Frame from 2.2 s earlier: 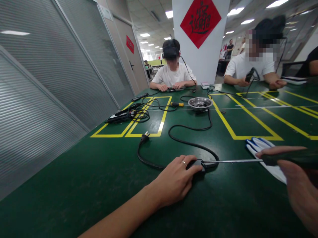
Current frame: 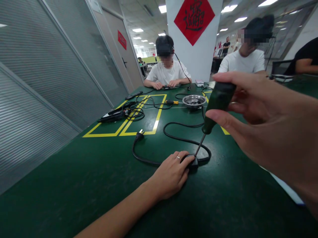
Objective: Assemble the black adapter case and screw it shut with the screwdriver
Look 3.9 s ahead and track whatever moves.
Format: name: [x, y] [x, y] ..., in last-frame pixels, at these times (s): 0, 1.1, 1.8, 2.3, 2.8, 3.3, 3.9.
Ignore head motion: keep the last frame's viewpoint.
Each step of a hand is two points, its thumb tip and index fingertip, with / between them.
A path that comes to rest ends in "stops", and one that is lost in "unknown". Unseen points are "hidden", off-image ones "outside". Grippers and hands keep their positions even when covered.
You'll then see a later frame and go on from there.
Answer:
green-handled screwdriver: [209, 123] [229, 111] [185, 132] [171, 130] stops
black adapter top cover: [192, 161] [186, 161] stops
black adapter bottom shell: [193, 167] [188, 167] [187, 168] stops
left hand: [188, 171]/[197, 158] [185, 171]/[188, 154] [183, 173]/[184, 156] stops
right hand: [212, 119]/[218, 78] [244, 92]/[255, 49] [197, 129]/[190, 84] [166, 136]/[164, 92] [181, 132]/[168, 91] [183, 134]/[172, 87] [181, 129]/[169, 84]

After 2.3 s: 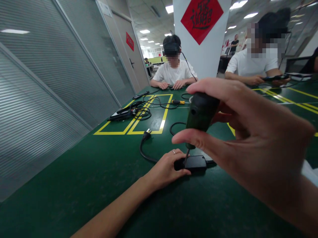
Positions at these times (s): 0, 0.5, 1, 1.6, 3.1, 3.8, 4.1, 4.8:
green-handled screwdriver: [195, 130] [199, 130] [197, 131] hidden [236, 151] [266, 159] stops
black adapter top cover: [194, 162] [195, 162] [194, 162] [194, 162] [195, 161] [168, 150] [167, 149] [165, 143]
black adapter bottom shell: [195, 169] [196, 170] [195, 169] [195, 170] [197, 168] [170, 156] [168, 155] [168, 154]
left hand: [192, 172]/[191, 159] [192, 173]/[192, 160] [192, 173]/[192, 161] [192, 174]/[193, 159] [198, 172]/[198, 154] [172, 156]/[173, 148] [168, 156]/[172, 144] [167, 153]/[168, 142]
right hand: [185, 136]/[185, 90] [198, 132]/[188, 88] [199, 135]/[193, 85] [197, 129]/[187, 82] [222, 143]/[224, 133] [187, 156]/[183, 147] [180, 157]/[179, 148] [176, 155]/[176, 140]

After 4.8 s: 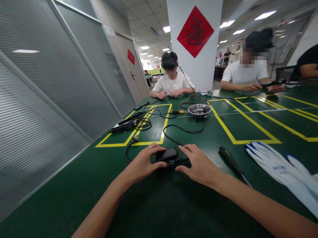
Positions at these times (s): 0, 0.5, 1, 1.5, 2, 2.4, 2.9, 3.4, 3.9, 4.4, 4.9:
black adapter top cover: [167, 155] [214, 157] [228, 159] [210, 152] [218, 153] [218, 153] [218, 153] [218, 153] [217, 154] [219, 149] [198, 174]
black adapter bottom shell: [170, 165] [169, 169] [170, 163] [171, 165] [173, 168] [198, 182] [197, 185] [197, 189] [199, 184] [196, 184] [195, 185]
adapter circuit board with power cord: [170, 163] [168, 163] [169, 158] [165, 153] [171, 156] [183, 170] [195, 180] [195, 182] [198, 180] [194, 178] [192, 181]
left hand: [169, 165]/[170, 153] [171, 168]/[171, 157] [173, 161]/[170, 154] [171, 155]/[166, 148] [173, 159]/[170, 152] [188, 175]/[184, 166] [194, 193]/[198, 171] [198, 195]/[201, 171] [197, 189]/[204, 171] [193, 177]/[196, 164] [200, 184]/[199, 165]
right hand: [178, 167]/[177, 150] [223, 147]/[214, 148] [230, 146]/[218, 148] [208, 155]/[207, 146] [175, 176]/[170, 164] [208, 193]/[206, 183] [216, 183]/[204, 175] [212, 184]/[203, 177] [223, 161]/[218, 156] [226, 159]/[226, 146] [213, 197]/[209, 178]

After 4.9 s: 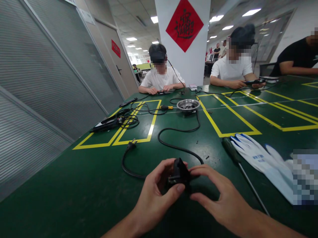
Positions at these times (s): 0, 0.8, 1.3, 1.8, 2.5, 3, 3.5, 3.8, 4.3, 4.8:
green-handled screwdriver: [238, 163] [238, 163] [231, 158] [246, 158] [242, 152] [244, 160] [244, 165] [243, 168] [240, 170] [254, 160]
black adapter bottom shell: [176, 183] [178, 181] [181, 181] [183, 183] [182, 182] [182, 182] [182, 181] [182, 182] [182, 180] [180, 181]
small black screw: [197, 142] [197, 142] [197, 142] [197, 142] [196, 141] [188, 157] [186, 164] [184, 168] [184, 169] hidden
left hand: [181, 181]/[181, 161] [178, 186]/[182, 168] [185, 189]/[184, 160] [187, 189]/[187, 162] [182, 184]/[187, 168] [183, 185]/[186, 172] [183, 186]/[185, 172] [183, 186]/[185, 171] [183, 185]/[187, 171] [176, 183]/[177, 172]
right hand: [195, 193]/[192, 174] [211, 168]/[206, 162] [218, 154]/[218, 143] [238, 137]/[236, 137] [234, 154]/[241, 146] [256, 159]/[265, 154] unknown

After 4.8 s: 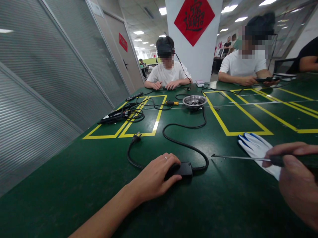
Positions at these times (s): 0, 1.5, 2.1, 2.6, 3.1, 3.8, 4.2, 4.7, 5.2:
green-handled screwdriver: [269, 160] [254, 178] [244, 183] [250, 177] [249, 161] [246, 137] [225, 126] [217, 124] [218, 128]
black adapter top cover: [182, 169] [187, 167] [187, 166] [187, 166] [194, 165] stops
black adapter bottom shell: [184, 176] [188, 174] [188, 175] [187, 174] [196, 172] stops
small black screw: [213, 155] [186, 162] [180, 170] [185, 170] hidden hidden hidden hidden hidden
left hand: [180, 178]/[181, 167] [174, 164]/[181, 165] [173, 164]/[181, 166] [174, 163]/[180, 158] [186, 178]/[200, 164] stops
right hand: [285, 152]/[297, 149] [266, 180]/[286, 174] [254, 185]/[269, 177] [260, 181]/[270, 169] unknown

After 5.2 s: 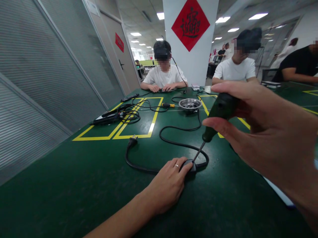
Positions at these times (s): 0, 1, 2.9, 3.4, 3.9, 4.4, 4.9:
green-handled screwdriver: [211, 130] [213, 128] [161, 141] [163, 141] [164, 141] [178, 134] [240, 126]
black adapter top cover: [190, 166] [189, 166] [182, 168] [182, 170] [184, 168] stops
black adapter bottom shell: [191, 173] [191, 172] [184, 176] stops
left hand: [182, 179]/[194, 165] [183, 180]/[194, 165] [180, 179]/[178, 163] [180, 178]/[179, 163] [180, 180]/[178, 165] [180, 180]/[180, 161] [181, 179]/[180, 158]
right hand: [216, 121]/[211, 87] [214, 121]/[218, 84] [156, 150]/[154, 108] unknown

